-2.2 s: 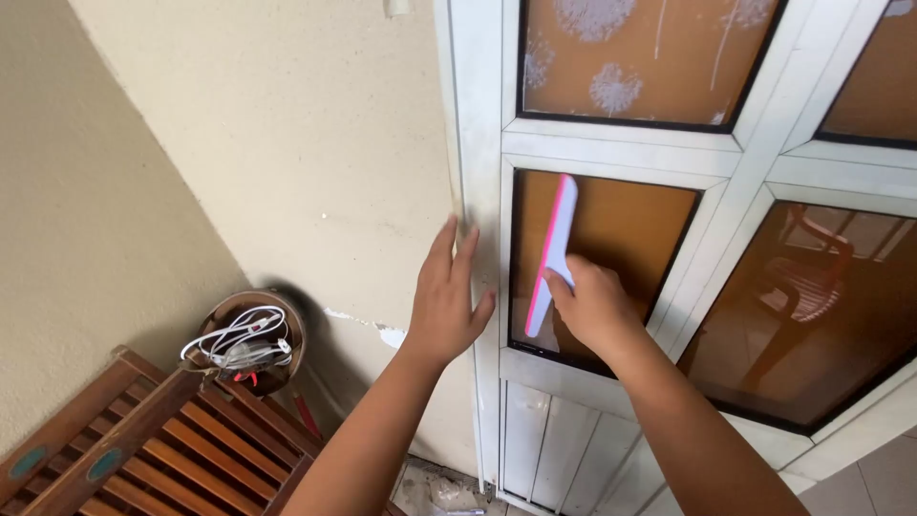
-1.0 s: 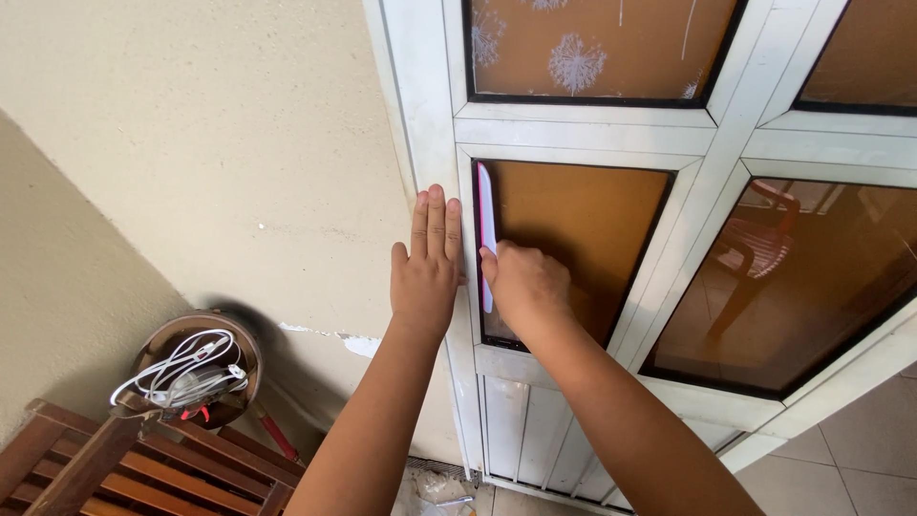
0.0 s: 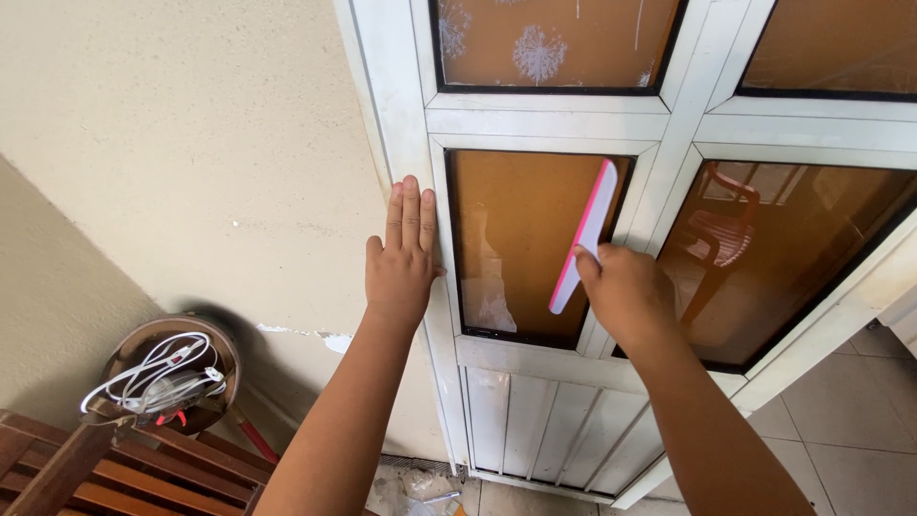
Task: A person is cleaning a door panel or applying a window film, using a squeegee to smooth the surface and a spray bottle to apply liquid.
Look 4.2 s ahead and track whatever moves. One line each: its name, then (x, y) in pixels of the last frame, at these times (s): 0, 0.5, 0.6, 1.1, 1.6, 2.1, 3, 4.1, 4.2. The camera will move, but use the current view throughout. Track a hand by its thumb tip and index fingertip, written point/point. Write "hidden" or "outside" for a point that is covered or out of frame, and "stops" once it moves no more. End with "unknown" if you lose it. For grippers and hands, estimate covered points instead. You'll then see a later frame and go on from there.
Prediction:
white squeegee with pink blade: (586, 236) (605, 240) (577, 247) (468, 253) (498, 259) (591, 272) (465, 272) (491, 281) (508, 283)
left hand: (435, 273)/(428, 195) (446, 290)/(429, 196) (444, 288)/(428, 196) (437, 291)/(427, 199) stops
right hand: (586, 243)/(595, 291) (599, 251)/(615, 291) (565, 268)/(587, 300) (464, 270)/(483, 287) (489, 276)/(515, 294) (584, 279)/(599, 315) (462, 291)/(481, 305) (487, 305)/(510, 315) (502, 307)/(527, 317)

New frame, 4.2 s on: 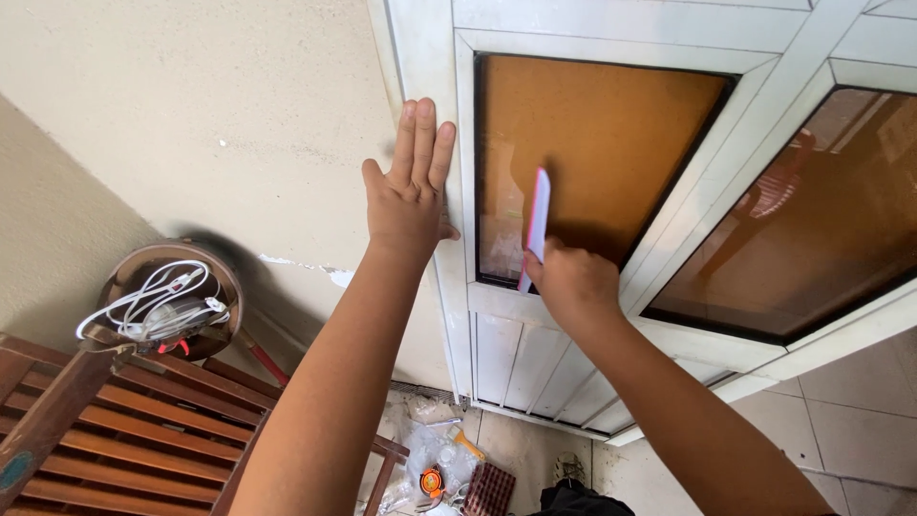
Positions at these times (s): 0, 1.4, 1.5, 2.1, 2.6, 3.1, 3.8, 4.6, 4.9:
white squeegee with pink blade: (536, 231) (500, 216) (487, 218) (581, 240) (537, 223) (578, 127) (653, 101) (618, 172) (593, 227)
right hand: (527, 258)/(555, 270) (488, 237)/(510, 260) (481, 237)/(501, 258) (565, 266)/(594, 290) (537, 222)/(518, 249) (560, 121)/(536, 153) (619, 101)/(588, 133) (593, 171)/(570, 189) (572, 225)/(554, 241)

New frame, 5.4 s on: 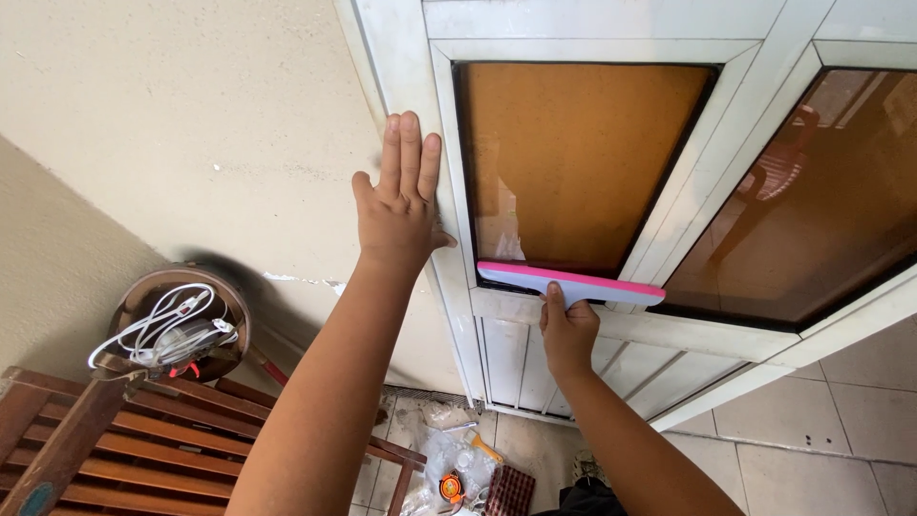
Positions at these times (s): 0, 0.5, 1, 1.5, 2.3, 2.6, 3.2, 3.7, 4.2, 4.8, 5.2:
white squeegee with pink blade: (570, 285) (566, 303) (577, 263) (502, 239) (459, 239) (465, 227) (506, 232) (568, 230) (614, 232) (534, 230) (456, 211)
left hand: (449, 244)/(436, 135) (450, 247)/(434, 136) (472, 292)/(448, 228) (501, 295)/(489, 276) (479, 276)/(461, 260) (482, 263)/(465, 248) (520, 267)/(514, 271) (588, 272)/(586, 274) (627, 274)/(616, 272) (551, 274)/(536, 263) (478, 250)/(465, 238)
right hand: (555, 287)/(542, 302) (552, 306)/(539, 320) (552, 282)/(589, 319) (492, 272)/(516, 285) (635, 263)/(625, 231) (629, 258)/(620, 230) (625, 256)/(618, 227) (659, 256)/(671, 215) (671, 257)/(702, 195) (668, 258)/(704, 197) (667, 259)/(696, 201)

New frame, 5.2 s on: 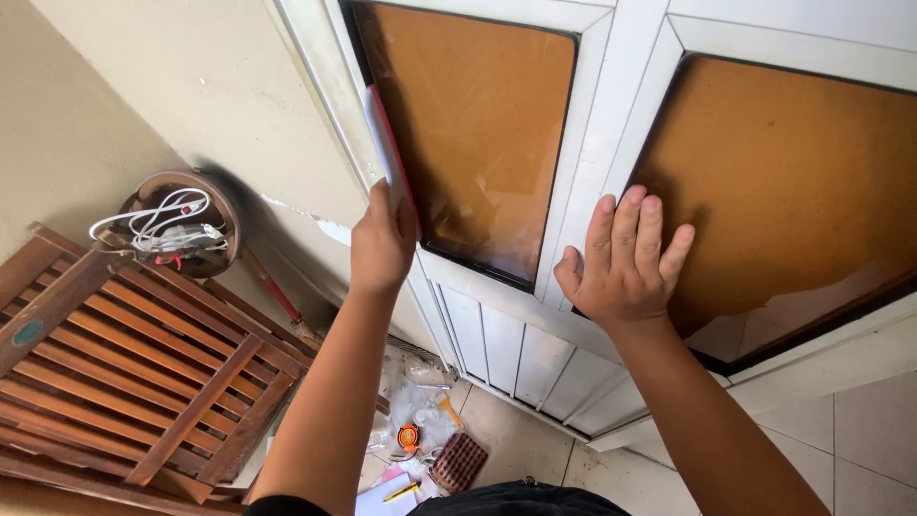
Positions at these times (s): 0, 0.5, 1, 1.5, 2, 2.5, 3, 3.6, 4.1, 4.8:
white squeegee with pink blade: (387, 161) (421, 188) (544, 215) (413, 192) (531, 216) (392, 169) (515, 230) (446, 194) (469, 218) (434, 195)
left hand: (401, 204)/(392, 190) (434, 225)/(426, 218) (539, 267)/(530, 247) (427, 235)/(414, 216) (530, 254)/(525, 230) (400, 213)/(387, 193) (520, 264)/(513, 245) (451, 232)/(439, 211) (479, 259)/(468, 251) (446, 232)/(433, 216)

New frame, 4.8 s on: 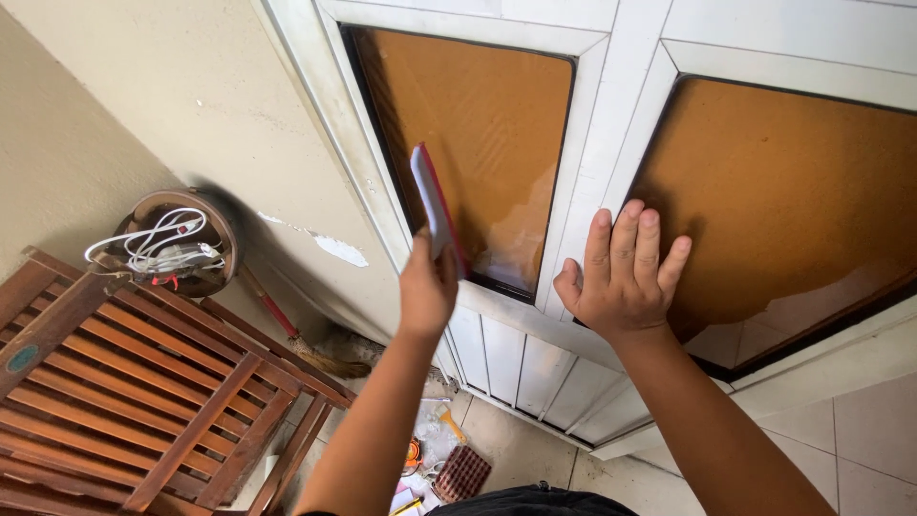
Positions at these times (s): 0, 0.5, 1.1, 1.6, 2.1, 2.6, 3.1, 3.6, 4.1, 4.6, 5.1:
white squeegee with pink blade: (434, 211) (405, 265) (397, 193) (443, 210) (388, 139) (468, 145) (416, 163) (443, 156) (550, 203) (410, 204) (512, 230)
left hand: (447, 247)/(434, 231) (421, 291)/(406, 276) (406, 230)/(401, 218) (457, 253)/(449, 249) (408, 202)/(370, 151) (474, 218)/(454, 156) (428, 221)/(392, 158) (467, 226)/(432, 163) (541, 266)/(531, 210) (419, 238)/(396, 205) (508, 274)/(498, 232)

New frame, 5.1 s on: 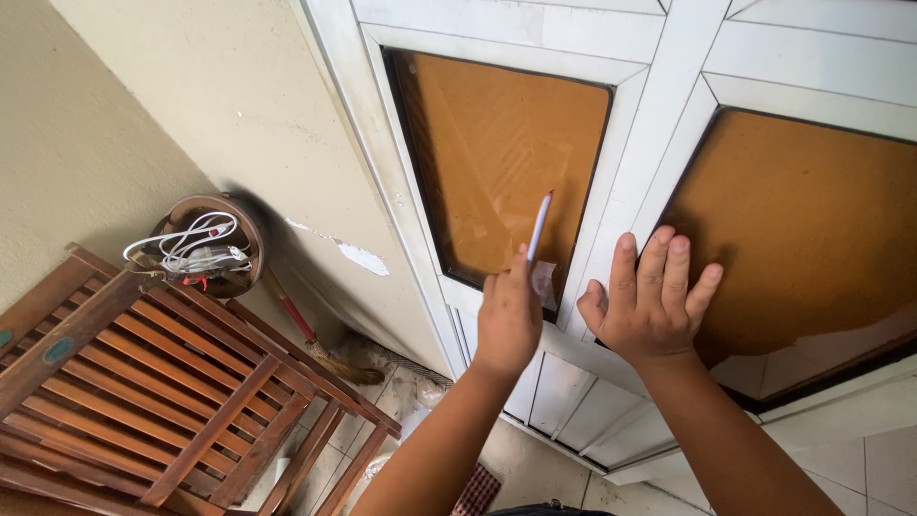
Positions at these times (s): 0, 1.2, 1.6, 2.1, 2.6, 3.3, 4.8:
white squeegee with pink blade: (533, 244) (485, 207) (476, 180) (556, 198) (540, 194) (503, 205) (419, 228)
left hand: (527, 287)/(519, 245) (473, 207)/(482, 210) (488, 216)/(475, 219) (561, 260)/(548, 247) (547, 249)/(531, 238) (518, 253)/(502, 256) (438, 259)/(409, 239)

